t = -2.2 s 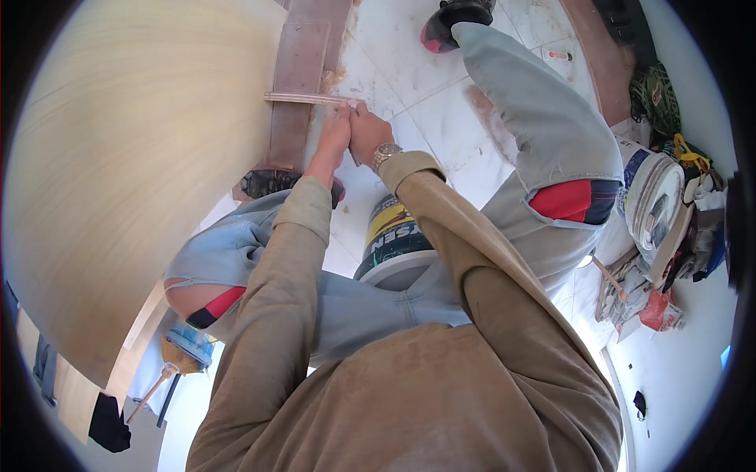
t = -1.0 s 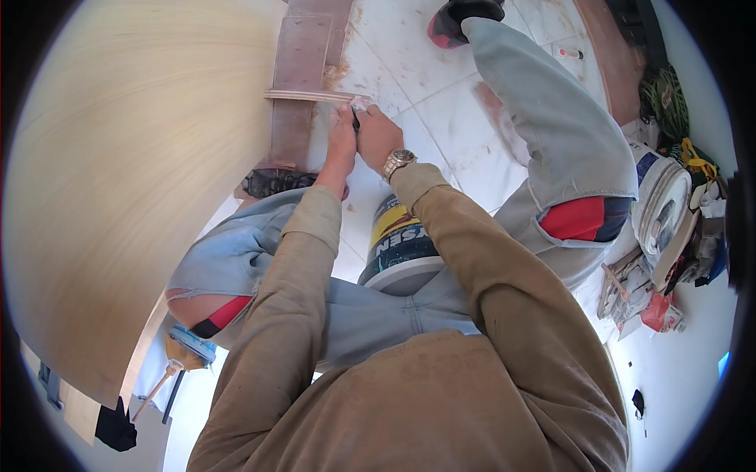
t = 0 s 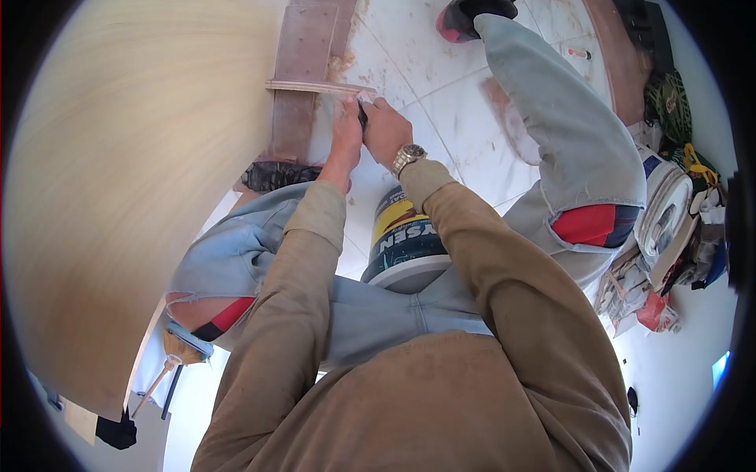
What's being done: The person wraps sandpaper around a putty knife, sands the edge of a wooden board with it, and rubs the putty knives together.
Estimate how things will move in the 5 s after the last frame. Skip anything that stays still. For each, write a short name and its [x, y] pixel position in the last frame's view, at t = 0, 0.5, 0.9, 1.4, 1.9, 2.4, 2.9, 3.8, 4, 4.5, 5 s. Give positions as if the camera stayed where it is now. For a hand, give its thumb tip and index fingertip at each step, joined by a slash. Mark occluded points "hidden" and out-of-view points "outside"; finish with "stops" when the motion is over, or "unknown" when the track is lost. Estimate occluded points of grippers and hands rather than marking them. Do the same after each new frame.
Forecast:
right hand: [366, 127]/[366, 119] [363, 119]/[364, 110] [367, 116]/[367, 108] [367, 113]/[367, 105] [364, 111]/[364, 102] [369, 108]/[371, 102] [366, 119]/[365, 113] [364, 121]/[365, 110] [363, 119]/[363, 107] [377, 107]/[370, 91] [372, 115]/[368, 95]

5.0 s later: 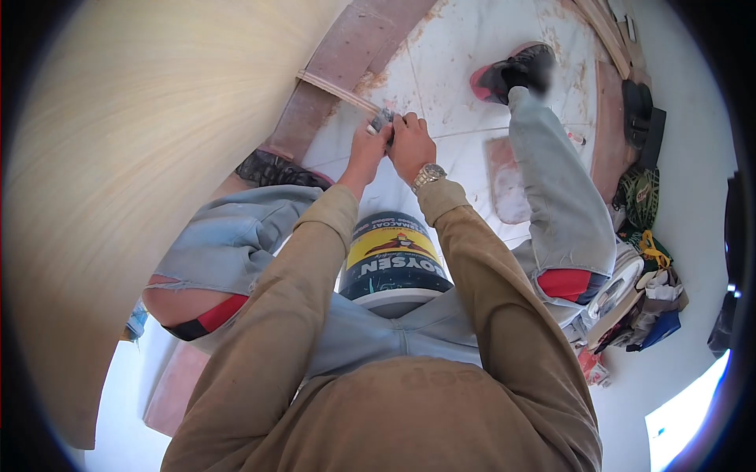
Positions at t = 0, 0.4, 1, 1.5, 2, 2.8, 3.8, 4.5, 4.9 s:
wide metal putty knife: [385, 125] [380, 135] [386, 134] [381, 134] [388, 134] [390, 134] [382, 140] [366, 131] [368, 129]
wide metal putty knife: hidden [438, 150] hidden hidden hidden hidden [401, 142] [432, 153] [438, 150]
left hand: [390, 124]/[390, 120] [385, 124]/[386, 126] [387, 124]/[385, 127] [386, 123]/[382, 127] [389, 122]/[384, 123] [390, 126]/[387, 127] [385, 126]/[383, 124] [373, 114]/[367, 113] [373, 114]/[365, 115]
right hand: [393, 142]/[396, 122] [398, 137]/[391, 118] [399, 128]/[397, 119] [394, 132]/[390, 124] [400, 126]/[401, 120] [398, 127]/[395, 117] [407, 142]/[401, 129] [396, 146]/[386, 130] [402, 146]/[393, 125]

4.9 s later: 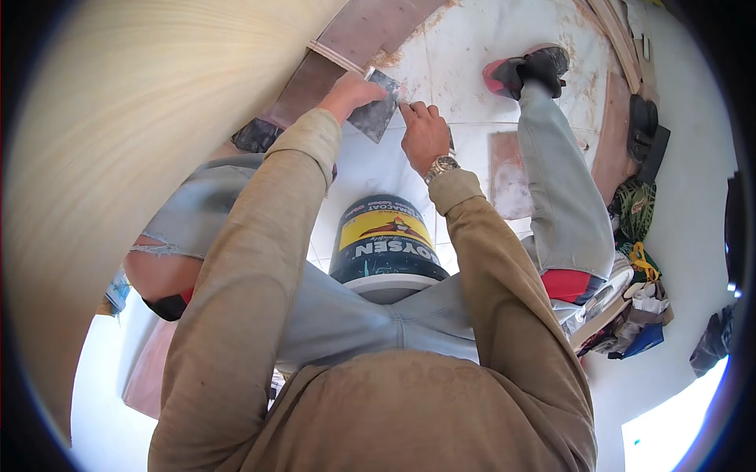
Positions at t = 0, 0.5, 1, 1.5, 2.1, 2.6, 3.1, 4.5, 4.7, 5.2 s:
wide metal putty knife: [376, 107] [379, 106] [381, 106] [391, 118] [403, 113] [401, 122] [399, 121] [396, 125] [398, 133] [395, 123]
left hand: [383, 92]/[374, 93] [391, 95]/[368, 87] [389, 91]/[373, 87] [393, 109]/[387, 108] [395, 96]/[398, 107] [389, 109]/[389, 115] [387, 100]/[394, 108] [384, 95]/[395, 105] [382, 95]/[392, 105] [400, 110]/[397, 102]
right hand: [410, 127]/[403, 106] [403, 138]/[398, 117] [410, 130]/[404, 111] [403, 133]/[408, 106] [401, 127]/[405, 111] [409, 132]/[409, 114] [399, 132]/[400, 119] [397, 116]/[393, 112] [406, 111]/[404, 106] [403, 115]/[398, 97]

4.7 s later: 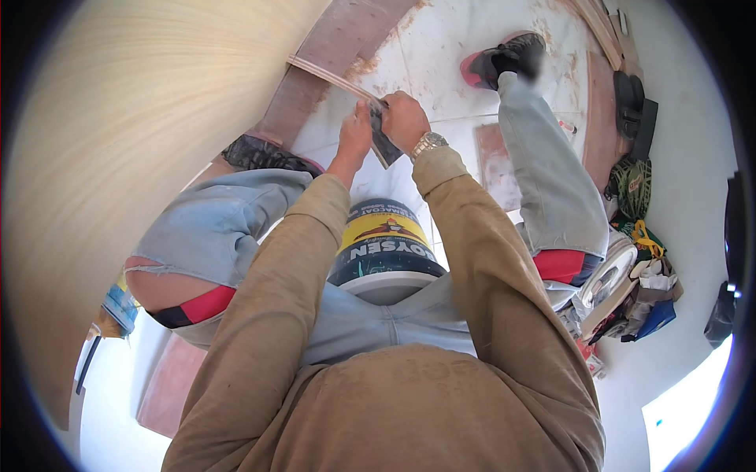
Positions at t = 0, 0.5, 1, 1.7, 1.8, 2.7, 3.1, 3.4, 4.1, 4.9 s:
left hand: [361, 101]/[373, 109] [380, 113]/[377, 107] [378, 117]/[378, 113] [380, 116]/[380, 110] [380, 116]/[380, 110] [367, 107]/[362, 103] [371, 109]/[366, 104] [368, 106]/[370, 105] [374, 107]/[379, 109] [363, 101]/[379, 112]
right hand: [385, 114]/[383, 109] [383, 118]/[376, 101] [381, 124]/[374, 114] [398, 119]/[394, 105] [391, 120]/[387, 105] [396, 127]/[392, 106] [408, 130]/[402, 118] [385, 130]/[383, 123] [385, 128]/[383, 117] [380, 134]/[379, 129]

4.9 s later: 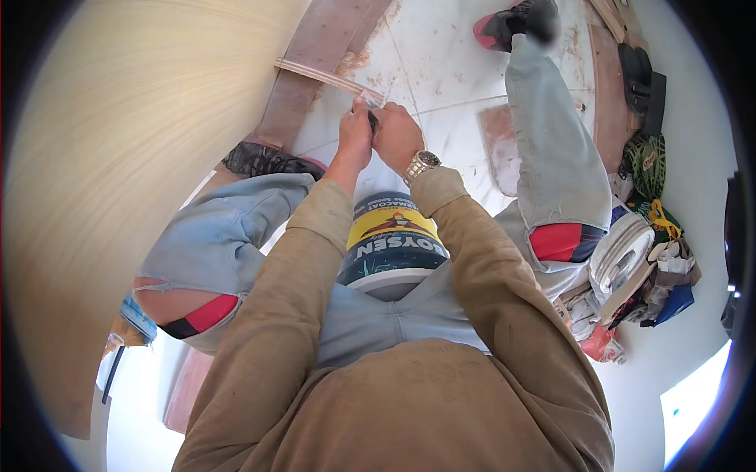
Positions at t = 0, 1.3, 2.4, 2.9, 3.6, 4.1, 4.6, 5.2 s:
left hand: [356, 97]/[374, 105] [357, 92]/[371, 108] [356, 93]/[373, 110] [354, 98]/[365, 112] [373, 115]/[374, 113] [373, 119]/[376, 116] [371, 112]/[374, 111] [373, 118]/[375, 114]
right hand: [376, 129]/[375, 124] [374, 124]/[375, 118] [372, 115]/[370, 110] [405, 141]/[408, 135] [378, 123]/[376, 113] [376, 121]/[377, 114] [376, 115]/[373, 109] [375, 114]/[374, 107]

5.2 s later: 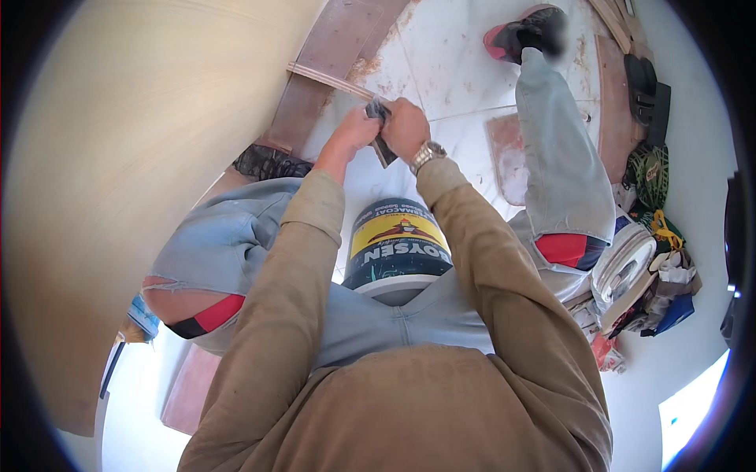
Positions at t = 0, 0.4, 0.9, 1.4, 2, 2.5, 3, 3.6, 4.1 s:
wide metal putty knife: [380, 132] [378, 133] [380, 133] [381, 133] [394, 124] outside [396, 462] [406, 349] [375, 270]
wide metal putty knife: hidden hidden hidden hidden [475, 73] [541, 409] outside [468, 357] [432, 280]
left hand: [384, 125]/[386, 121] [381, 124]/[383, 117] [382, 123]/[385, 117] [383, 124]/[386, 119] [399, 119]/[398, 83] [341, 442]/outside outside [402, 348]/[414, 307] [309, 235]/[364, 199]
right hand: [386, 121]/[385, 114] [385, 113]/[385, 105] [388, 123]/[386, 116] [384, 121]/[385, 117] [470, 82]/[468, 63] [579, 425]/[593, 392] outside [500, 348]/[475, 327] [470, 283]/[453, 280]

